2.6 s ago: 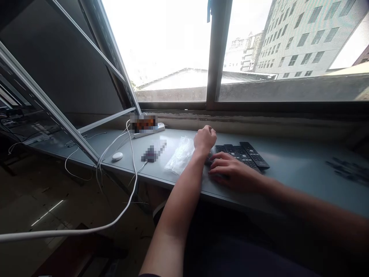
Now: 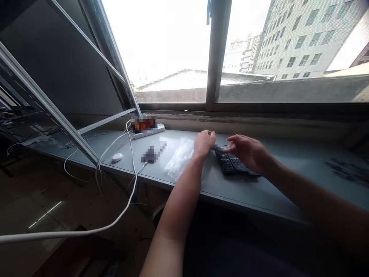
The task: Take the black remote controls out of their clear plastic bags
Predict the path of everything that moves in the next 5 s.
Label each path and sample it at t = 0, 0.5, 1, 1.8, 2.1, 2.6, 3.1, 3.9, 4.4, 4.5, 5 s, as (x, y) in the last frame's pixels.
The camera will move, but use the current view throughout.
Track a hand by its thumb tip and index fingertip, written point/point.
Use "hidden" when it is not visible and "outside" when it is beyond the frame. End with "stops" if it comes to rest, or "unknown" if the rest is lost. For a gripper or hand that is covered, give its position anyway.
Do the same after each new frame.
black remote control: (222, 148) (225, 146) (229, 143) (232, 148) (227, 137) (230, 150) (232, 150) (230, 148) (230, 148) (230, 148) (232, 150)
clear plastic bag: (223, 148) (225, 146) (229, 143) (232, 148) (227, 136) (230, 153) (233, 156) (232, 154) (233, 152) stops
left hand: (216, 131)/(214, 136) (220, 131)/(220, 140) (226, 133)/(226, 144) (229, 133)/(232, 127) (214, 123)/(211, 116) (226, 128)/(226, 131) (228, 127)/(230, 136) (220, 123)/(228, 125) (219, 123)/(228, 127) (218, 122)/(227, 126) (223, 124)/(232, 130)
right hand: (236, 136)/(230, 141) (248, 129)/(237, 138) (252, 127)/(239, 135) (230, 140)/(225, 141) (230, 141)/(228, 139) (226, 147)/(225, 147) (228, 145)/(222, 144) (225, 148)/(224, 150) (226, 146)/(226, 148) stops

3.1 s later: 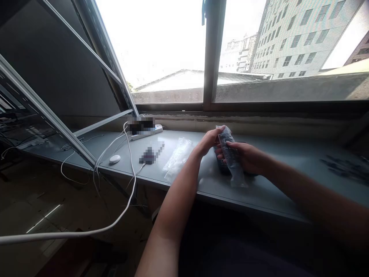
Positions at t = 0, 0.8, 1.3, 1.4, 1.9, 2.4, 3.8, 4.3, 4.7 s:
clear plastic bag: (231, 155) (230, 154) (231, 152) (230, 151) (230, 149) (227, 146) (220, 137) (219, 134) (217, 130)
left hand: (225, 127)/(227, 136) (217, 123)/(225, 125) (216, 123)/(225, 127) (215, 122)/(224, 126) (220, 124)/(229, 130) (220, 123)/(228, 130) (222, 124)/(229, 132) (225, 127)/(232, 135) (223, 126)/(228, 134)

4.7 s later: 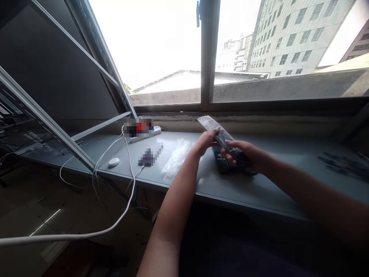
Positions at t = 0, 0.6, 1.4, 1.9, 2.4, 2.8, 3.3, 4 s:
black remote control: (231, 148) (232, 149) (236, 152) (239, 148) (240, 146) (239, 148) stops
clear plastic bag: (215, 131) (214, 129) (212, 130) (204, 127) (212, 130) (212, 129) (217, 130) (198, 128)
left hand: (221, 126)/(226, 134) (222, 128)/(225, 136) (227, 131)/(229, 138) (199, 120)/(204, 117) (216, 122)/(220, 124) (214, 122)/(220, 124) (220, 124)/(224, 127) (191, 123)/(197, 121)
right hand: (224, 143)/(223, 146) (225, 142)/(223, 148) (225, 142)/(224, 149) (229, 137)/(224, 138) (230, 133)/(223, 135) (227, 137)/(220, 137) (227, 139)/(220, 136) (224, 141)/(219, 141)

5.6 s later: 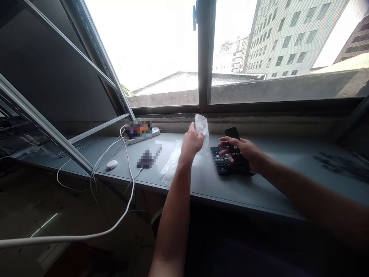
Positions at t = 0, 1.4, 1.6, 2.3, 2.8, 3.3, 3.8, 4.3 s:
black remote control: (237, 148) (235, 147) (235, 148) (232, 143) (230, 143) (235, 141) stops
clear plastic bag: (202, 132) (182, 146) (180, 146) (172, 157) stops
left hand: (200, 132)/(192, 121) (183, 155)/(177, 137) (181, 153)/(175, 136) (227, 125)/(229, 125) (204, 126)/(213, 132) (211, 129)/(216, 139) (213, 130)/(217, 140) (216, 131)/(218, 140)
right hand: (225, 139)/(221, 141) (225, 138)/(222, 143) (224, 138)/(220, 143) (232, 131)/(224, 140) (230, 136)/(221, 137) (233, 134)/(224, 136) stops

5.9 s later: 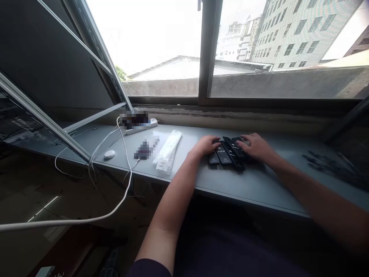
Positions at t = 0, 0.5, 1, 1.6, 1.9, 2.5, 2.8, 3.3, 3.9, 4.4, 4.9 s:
black remote control: (231, 153) (227, 156) (219, 156) (217, 155) (217, 155) (219, 153) stops
black remote control: (213, 157) (210, 158) (202, 158) (200, 158) (199, 159) (201, 154) stops
black remote control: (223, 155) (219, 157) (211, 156) (208, 156) (208, 156) (210, 153) stops
left hand: (220, 143)/(221, 139) (222, 145)/(222, 142) (215, 142)/(217, 139) (215, 142)/(217, 140) (214, 142)/(216, 139) (213, 141)/(216, 139) (213, 140)/(216, 139) (207, 131)/(209, 130) (184, 141)/(178, 141) (178, 145)/(175, 146) (176, 149)/(173, 148)
right hand: (237, 141)/(238, 136) (224, 153)/(219, 146) (219, 146)/(214, 142) (214, 160)/(214, 146) (212, 163)/(214, 146) (210, 161)/(212, 145) (211, 162)/(212, 146) (233, 140)/(232, 134) (230, 142)/(229, 139) stops

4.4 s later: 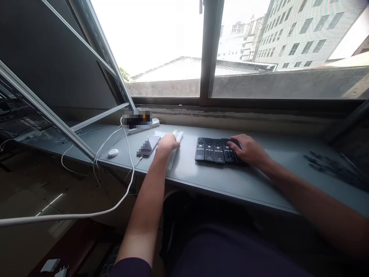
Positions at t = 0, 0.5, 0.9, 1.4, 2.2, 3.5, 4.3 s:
clear plastic bag: (174, 148) (172, 149) (174, 136) (230, 125) (210, 129) (216, 129) (210, 125)
left hand: (179, 145)/(177, 145) (178, 148)/(175, 147) (177, 138)/(176, 139) (227, 117)/(224, 121) (208, 126)/(204, 123) (216, 122)/(216, 124) (214, 123)/(210, 124)
right hand: (230, 143)/(228, 140) (230, 142)/(229, 137) (230, 143)/(228, 136) (237, 135)/(227, 132) (229, 142)/(227, 140) (228, 144)/(222, 134) (228, 144)/(222, 134)

